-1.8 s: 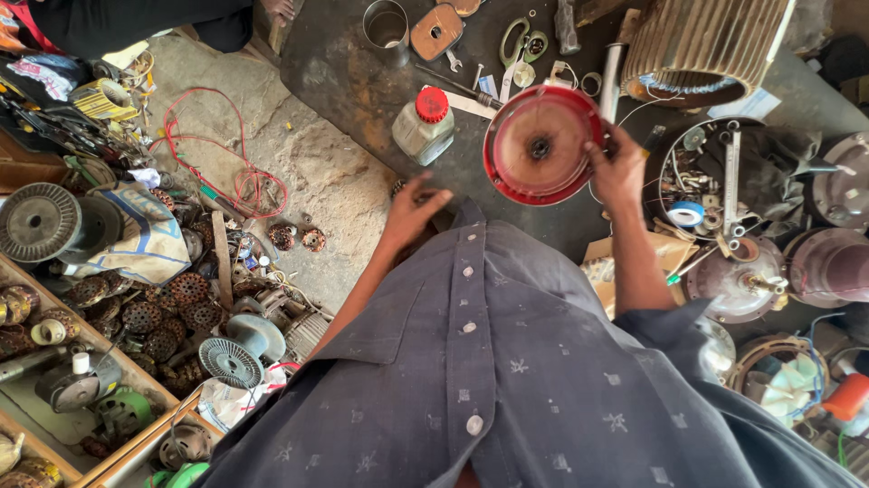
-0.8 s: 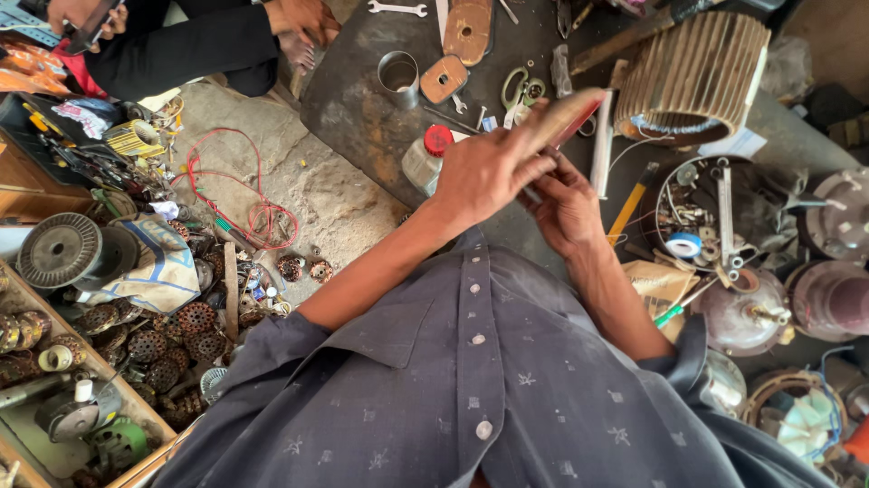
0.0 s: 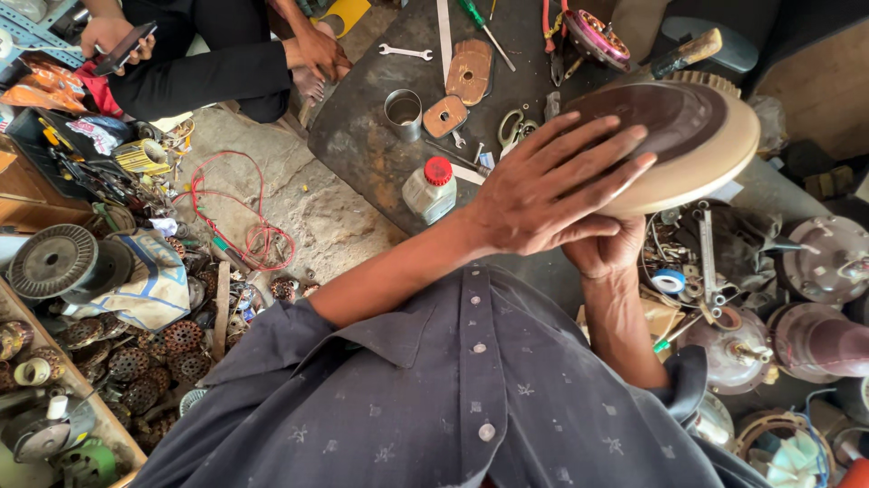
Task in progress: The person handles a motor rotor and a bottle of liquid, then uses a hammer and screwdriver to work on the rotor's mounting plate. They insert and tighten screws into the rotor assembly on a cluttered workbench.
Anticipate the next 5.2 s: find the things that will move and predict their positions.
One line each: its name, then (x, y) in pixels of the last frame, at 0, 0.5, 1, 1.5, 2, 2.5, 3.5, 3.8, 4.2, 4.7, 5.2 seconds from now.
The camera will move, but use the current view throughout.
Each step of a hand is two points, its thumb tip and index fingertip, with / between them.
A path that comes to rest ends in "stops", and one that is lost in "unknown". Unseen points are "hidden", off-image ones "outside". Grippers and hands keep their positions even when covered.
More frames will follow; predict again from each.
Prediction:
brown and cream round motor cover: (659, 144) (686, 160) (687, 146) (680, 158) (615, 178) (576, 252) (585, 291) stops
plastic bottle with red cap: (430, 190) (430, 190) (430, 190) (430, 190) (430, 190) (430, 190) (469, 218) (499, 271) (470, 460) outside outside
left hand: (617, 234)/(647, 156) (481, 122)/(490, 96) (367, 204)/(363, 196) (419, 196)/(413, 178) (422, 177)/(421, 159) (435, 174)/(436, 159) (472, 237)/(477, 175) (488, 288)/(536, 248) (448, 471)/outside outside outside
right hand: (620, 189)/(600, 153) (663, 185)/(636, 154) (684, 182)/(659, 149) (658, 199)/(639, 153) (616, 205)/(598, 170) (621, 257)/(595, 233) (518, 325)/(521, 331) (468, 400)/(479, 399) (434, 451)/(494, 447) outside outside

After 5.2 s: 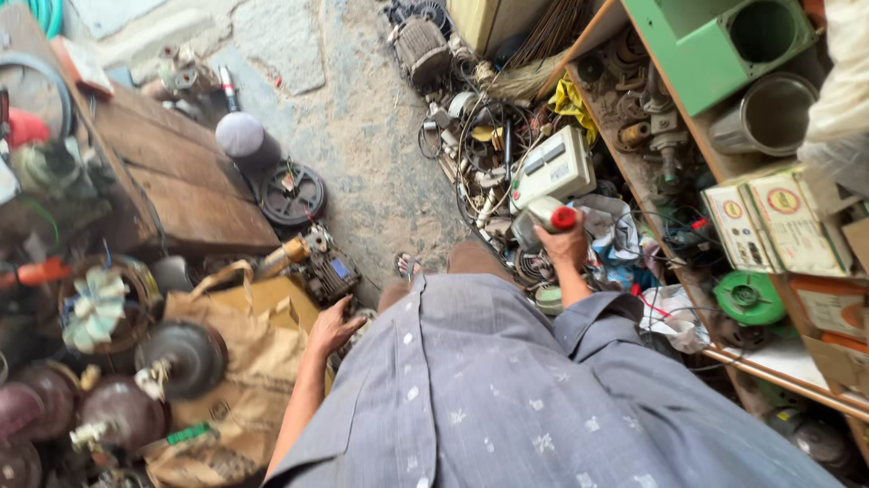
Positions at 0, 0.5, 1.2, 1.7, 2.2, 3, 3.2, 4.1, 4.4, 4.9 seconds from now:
plastic bottle with red cap: (546, 222) (560, 161) (605, 32) (604, 27) hidden hidden hidden hidden hidden hidden
left hand: (369, 316)/(352, 289) (316, 307)/(301, 302) (333, 248)/(321, 244) (362, 237)/(346, 234) (431, 341)/(421, 354) (562, 448)/(557, 423) (571, 471)/(574, 454) outside outside outside
right hand: (532, 223)/(579, 202) (555, 163)/(611, 172) (604, 40)/(655, 56) (453, 128)/(458, 114) (383, 74)/(379, 70) outside outside outside outside outside

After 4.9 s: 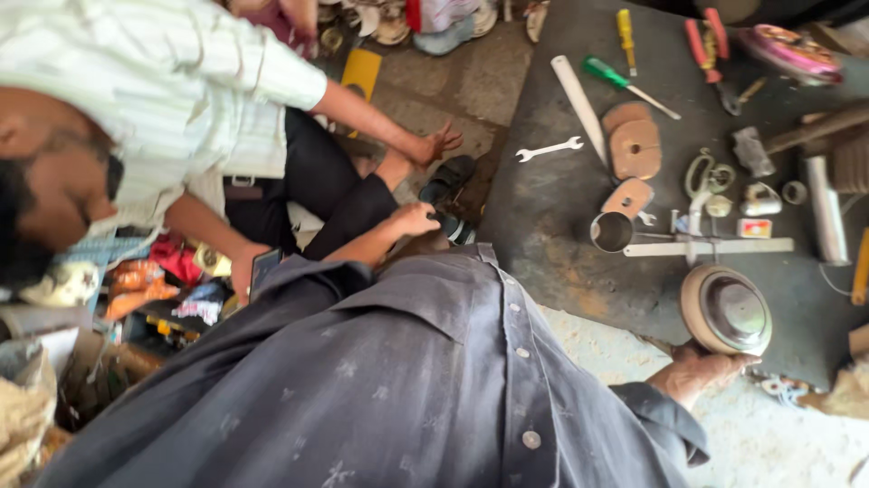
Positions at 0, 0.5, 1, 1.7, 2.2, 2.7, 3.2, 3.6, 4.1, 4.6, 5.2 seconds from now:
brown and cream round motor cover: (726, 313) (667, 443) (626, 338) outside outside (714, 16) (736, 53) (736, 66) (721, 64) (711, 65) (709, 62)
left hand: (449, 225)/(442, 209) (466, 161)/(461, 144) (519, 41)/(516, 19) outside outside outside/(743, 6) (756, 35)/(775, 49) (744, 50)/(769, 71) (721, 47)/(774, 98) (711, 40)/(761, 104) (707, 46)/(739, 111)
right hand: (782, 360)/(767, 321) outside/(694, 472) (618, 307)/(617, 315) outside outside (699, 11)/(711, 55) (706, 52)/(721, 97) (705, 56)/(722, 100) (690, 44)/(699, 89) (671, 43)/(680, 84) (678, 39)/(681, 80)

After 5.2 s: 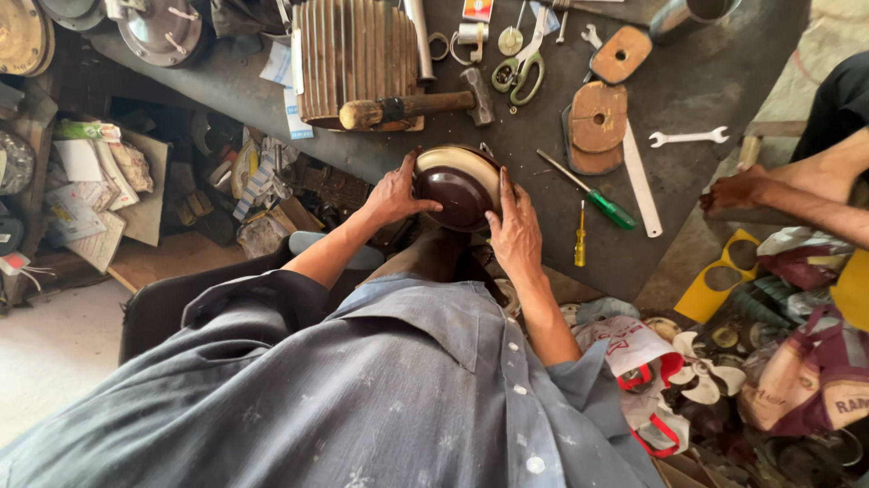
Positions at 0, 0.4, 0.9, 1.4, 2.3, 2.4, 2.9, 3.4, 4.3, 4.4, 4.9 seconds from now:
brown and cream round motor cover: (456, 188) (457, 191) (450, 189) (460, 176) (455, 171) (455, 172) (458, 173) (458, 178) (439, 165) (438, 166) (468, 222)
round fan motor with copper windings and mounting plate: (463, 150) (463, 150) (462, 153) (460, 139) hidden hidden hidden hidden (399, 137) (401, 141) (456, 208)
red-handled pliers: (485, 225) (485, 225) (485, 225) (485, 225) (485, 225) (485, 225) (485, 225) (484, 217) (482, 202) (484, 201) (433, 217)
left hand: (441, 210)/(414, 143) (440, 218)/(409, 142) (429, 214)/(401, 133) (444, 191)/(406, 118) (435, 196)/(411, 119) (435, 197)/(411, 120) (438, 199)/(415, 115) (432, 200)/(438, 142) (418, 193)/(413, 126) (420, 194)/(414, 124) (433, 238)/(436, 193)
right hand: (489, 214)/(509, 167) (492, 216)/(512, 178) (476, 216)/(505, 182) (491, 202)/(521, 181) (449, 189)/(487, 178) (447, 189)/(485, 180) (451, 190)/(491, 175) (458, 202)/(497, 180) (511, 206)/(523, 188) (518, 199)/(537, 184) (509, 238)/(526, 189)

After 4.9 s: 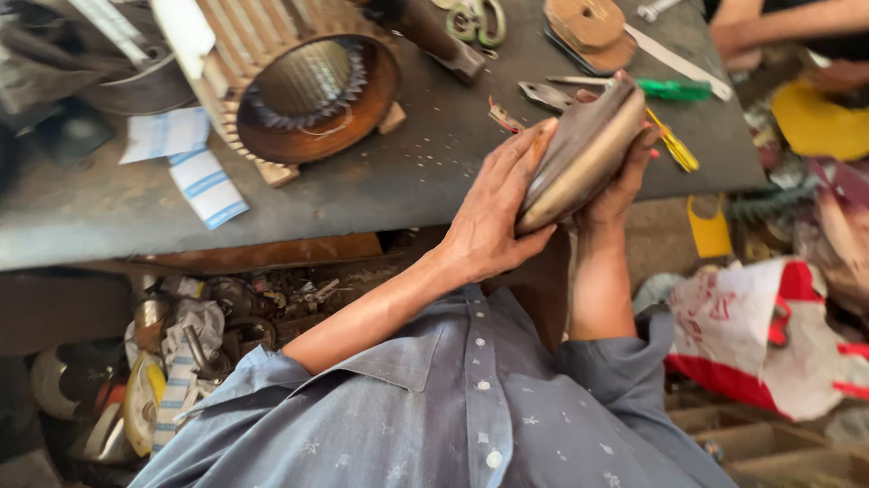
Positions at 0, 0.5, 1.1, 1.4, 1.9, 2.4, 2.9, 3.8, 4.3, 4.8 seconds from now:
brown and cream round motor cover: (587, 163) (608, 229) (614, 244) (613, 237) (614, 240) (616, 244) (616, 242) (551, 142) (542, 133) (545, 128)
round fan motor with copper windings and mounting plate: (566, 146) (595, 207) (605, 221) (602, 216) (604, 214) (605, 218) (604, 218) (527, 116) (506, 107) (507, 102)
hammer with wooden handle: (418, 27) (418, 27) (418, 27) (418, 27) (418, 27) (418, 27) (418, 27) (418, 27) (493, 16) (547, 8)
left hand: (548, 228)/(542, 121) (533, 268)/(564, 171) (569, 290)/(573, 180) (574, 307)/(562, 175) (576, 276)/(587, 189) (576, 284)/(601, 197) (567, 291)/(614, 215) (531, 196)/(529, 112) (533, 169)/(519, 100) (539, 158)/(515, 90)
right hand: (662, 135)/(619, 83) (679, 208)/(656, 139) (676, 206)/(666, 156) (690, 222)/(664, 157) (686, 234)/(661, 158) (685, 248)/(667, 166) (686, 251)/(665, 165) (629, 80)/(602, 58) unknown

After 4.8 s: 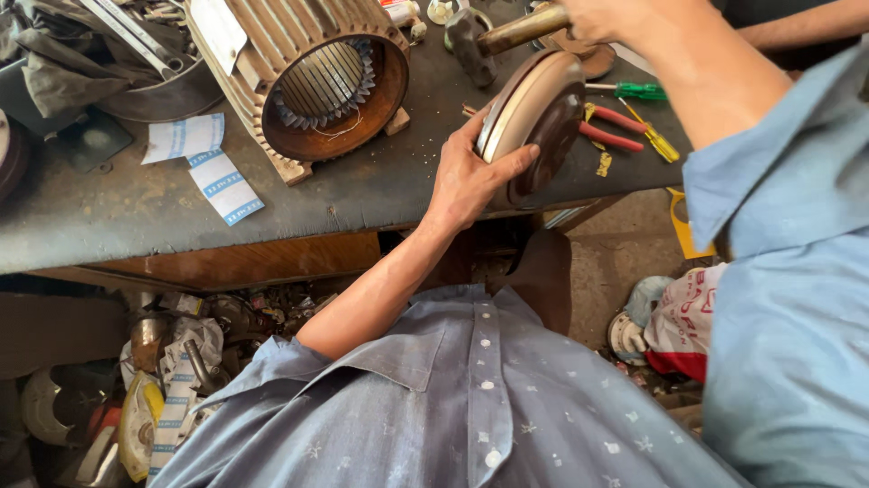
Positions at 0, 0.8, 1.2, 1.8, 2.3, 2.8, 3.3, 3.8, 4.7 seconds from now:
brown and cream round motor cover: (538, 127) (516, 124) (518, 125) (522, 124) (537, 136) hidden hidden hidden hidden
round fan motor with copper windings and mounting plate: (502, 106) (470, 110) (472, 112) (479, 111) (522, 122) (503, 174) (495, 185) (492, 182) (481, 187)
hammer with wooden handle: (532, 27) (579, 218) (588, 209) (581, 220) (656, 162) (640, 138) (654, 146) stops
left hand: (534, 154)/(508, 97) (520, 135)/(501, 99) (524, 138)/(501, 98) (530, 142)/(511, 101) (514, 185)/(522, 103) (497, 239)/(545, 202) (488, 262)/(454, 157) (459, 271)/(431, 136) (446, 278)/(422, 140)
right hand: (591, 51)/(601, 21) (556, 233)/(598, 213) (554, 230)/(585, 216) (553, 231)/(589, 216) (633, 174)/(672, 157) (630, 156)/(646, 127) (562, 191)/(568, 159) (537, 235)/(560, 169) (512, 269)/(543, 163)

